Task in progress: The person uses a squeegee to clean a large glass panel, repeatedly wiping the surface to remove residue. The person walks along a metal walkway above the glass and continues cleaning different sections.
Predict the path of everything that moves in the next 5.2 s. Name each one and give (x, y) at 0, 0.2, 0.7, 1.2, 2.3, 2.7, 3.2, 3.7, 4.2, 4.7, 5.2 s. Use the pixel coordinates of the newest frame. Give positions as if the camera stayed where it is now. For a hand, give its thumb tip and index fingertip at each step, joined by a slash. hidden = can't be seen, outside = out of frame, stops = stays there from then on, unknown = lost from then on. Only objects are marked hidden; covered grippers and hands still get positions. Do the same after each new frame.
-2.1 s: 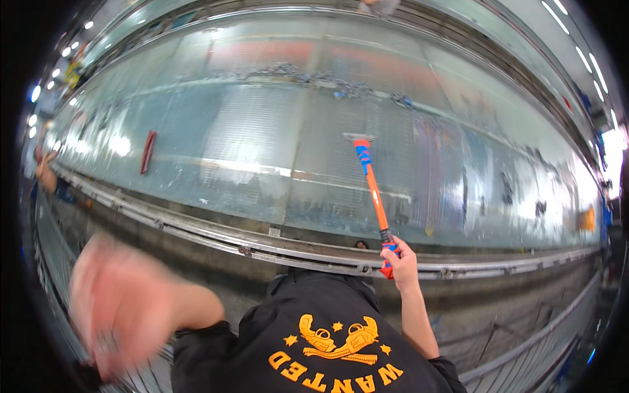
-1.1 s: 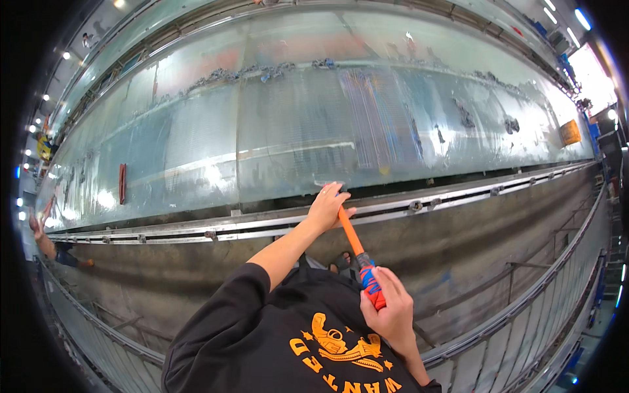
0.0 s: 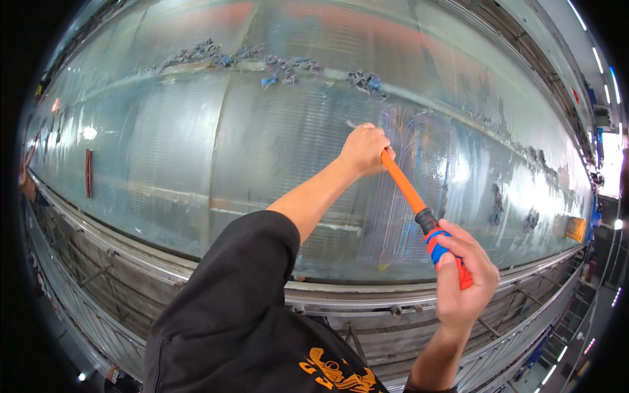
orange long-handled scraper with red and blue grip: (408, 191) (381, 233) (393, 209) (418, 172) (424, 153) (430, 169) (424, 153) (406, 191) (394, 220) (379, 232) (369, 150)
left hand: (383, 154)/(376, 156) (383, 177)/(373, 178) (380, 163)/(371, 164) (394, 147)/(384, 149) (396, 123)/(389, 125) (404, 123)/(394, 125) (395, 129)/(387, 132) (384, 156)/(374, 159) (378, 181)/(367, 186) (370, 184)/(358, 189) (358, 122)/(351, 125)
right hand: (434, 271)/(430, 252) (408, 303)/(403, 295) (435, 269)/(428, 266) (469, 245)/(459, 231) (476, 206)/(463, 197) (486, 208)/(472, 200) (484, 210)/(468, 203) (473, 246)/(457, 241) (461, 285)/(447, 278) (440, 295)/(427, 293) (410, 215)/(396, 202)

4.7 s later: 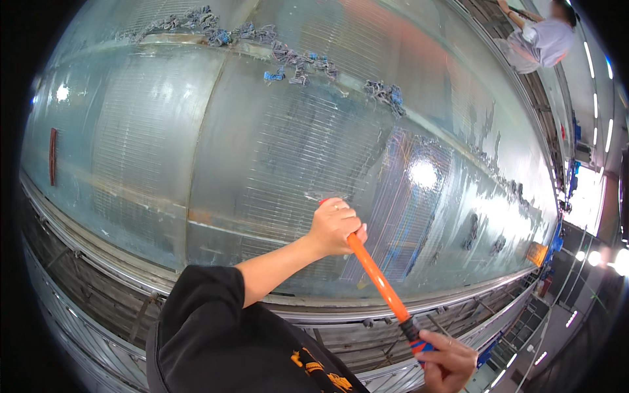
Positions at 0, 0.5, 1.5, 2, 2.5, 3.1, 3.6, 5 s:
orange long-handled scraper with red and blue grip: (378, 279) (379, 194) (343, 342) (327, 363) (336, 329) (395, 221) (398, 183) (407, 222)
left hand: (366, 214)/(353, 220) (360, 143)/(352, 146) (338, 300)/(333, 292) (318, 322)/(320, 305) (333, 259)/(316, 265) (375, 155)/(358, 164) (373, 131)/(359, 139) (377, 150)/(362, 157)
right hand: (434, 347)/(424, 345) (423, 289)/(413, 277) outside outside outside (471, 319)/(459, 333) (482, 281)/(466, 304) (482, 300)/(468, 315)

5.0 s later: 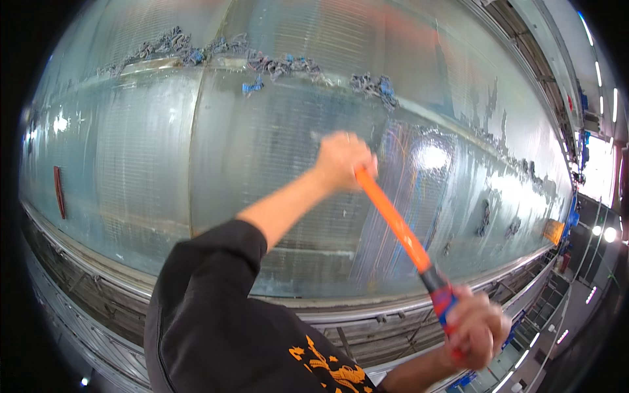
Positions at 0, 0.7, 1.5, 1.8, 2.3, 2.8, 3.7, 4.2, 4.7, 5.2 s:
orange long-handled scraper with red and blue grip: (401, 229) (318, 346) (339, 351) (337, 350) (358, 328) (402, 224) (354, 354) (357, 353) (401, 260) (398, 262)
left hand: (370, 149)/(354, 158) (312, 286)/(302, 290) (341, 307)/(340, 301) (340, 301)/(336, 303) (354, 268)/(351, 270) (384, 148)/(381, 149) (350, 312)/(344, 307) (358, 300)/(347, 305) (395, 196)/(384, 201) (390, 193)/(379, 197)
right hand: (478, 316)/(463, 329) outside (347, 392)/(351, 371) (344, 392)/(346, 371) (369, 381)/(368, 356) (427, 296)/(418, 258) outside/(366, 392) outside/(372, 385) (414, 330)/(422, 312) (407, 326)/(416, 312)

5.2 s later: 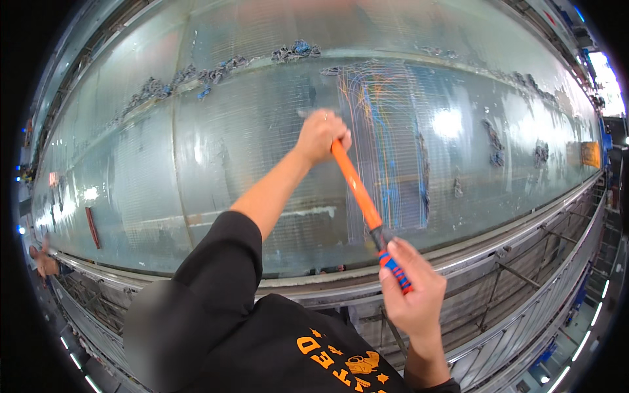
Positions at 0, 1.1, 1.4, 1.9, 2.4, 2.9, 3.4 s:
orange long-handled scraper with red and blue grip: (361, 195) (378, 235) (360, 107) (371, 235) (381, 333) (383, 204) (377, 146)
left hand: (344, 134)/(332, 140) (362, 180)/(351, 185) (337, 70)/(329, 75) (353, 172)/(345, 178) (374, 276)/(364, 281) (367, 150)/(355, 156) (353, 97)/(344, 103)
right hand: (386, 273)/(392, 248) (415, 314)/(415, 298) (396, 169)/(393, 147) (401, 307)/(401, 292) (396, 386)/(399, 378) (425, 284)/(421, 268) (413, 214)/(411, 196)

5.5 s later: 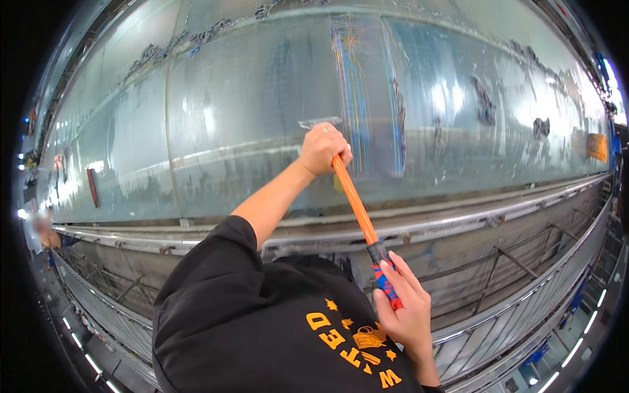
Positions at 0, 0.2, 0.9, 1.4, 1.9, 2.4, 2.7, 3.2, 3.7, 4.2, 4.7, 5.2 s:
orange long-handled scraper with red and blue grip: (360, 211) (370, 275) (373, 140) (364, 72) (377, 265) (390, 249) (392, 134) (384, 72) (389, 271) (397, 239) (377, 37) (391, 158)
left hand: (346, 147)/(336, 153) (361, 211)/(350, 217) (360, 101)/(352, 103) (345, 38)/(336, 40) (365, 201)/(355, 207) (377, 188)/(365, 193) (374, 97)/(363, 101) (363, 42)/(352, 45) (382, 207)/(369, 212) (382, 180)/(370, 185) (361, 18)/(352, 19) (375, 109)/(365, 114)
right hand: (381, 291)/(384, 266) (386, 343)/(392, 325) (411, 223)/(411, 194) (386, 120)/(388, 97) (394, 327)/(399, 312) (415, 321)/(417, 303) (442, 210)/(437, 191) (423, 122)/(422, 103) (402, 335)/(409, 320) (424, 315)/(425, 298) (418, 79)/(412, 63) (417, 243)/(427, 212)

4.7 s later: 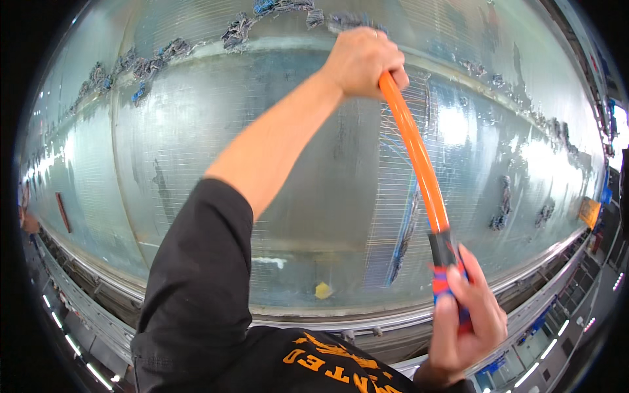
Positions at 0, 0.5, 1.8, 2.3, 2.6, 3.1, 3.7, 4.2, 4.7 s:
orange long-handled scraper with red and blue grip: (425, 172) (379, 321) (442, 173) (374, 340) (365, 367) (393, 337) (440, 204) (370, 358) (382, 363)
left hand: (402, 81)/(388, 82) (379, 235)/(365, 241) (410, 77)/(396, 79) (373, 266)/(361, 271) (365, 318)/(357, 321) (389, 259)/(378, 264) (423, 113)/(409, 115) (371, 300)/(360, 304) (382, 301)/(371, 306)
right hand: (445, 313)/(452, 289) outside/(392, 381) (452, 295)/(470, 257) outside/(389, 385) outside outside/(406, 388) (441, 314)/(458, 284) outside outside

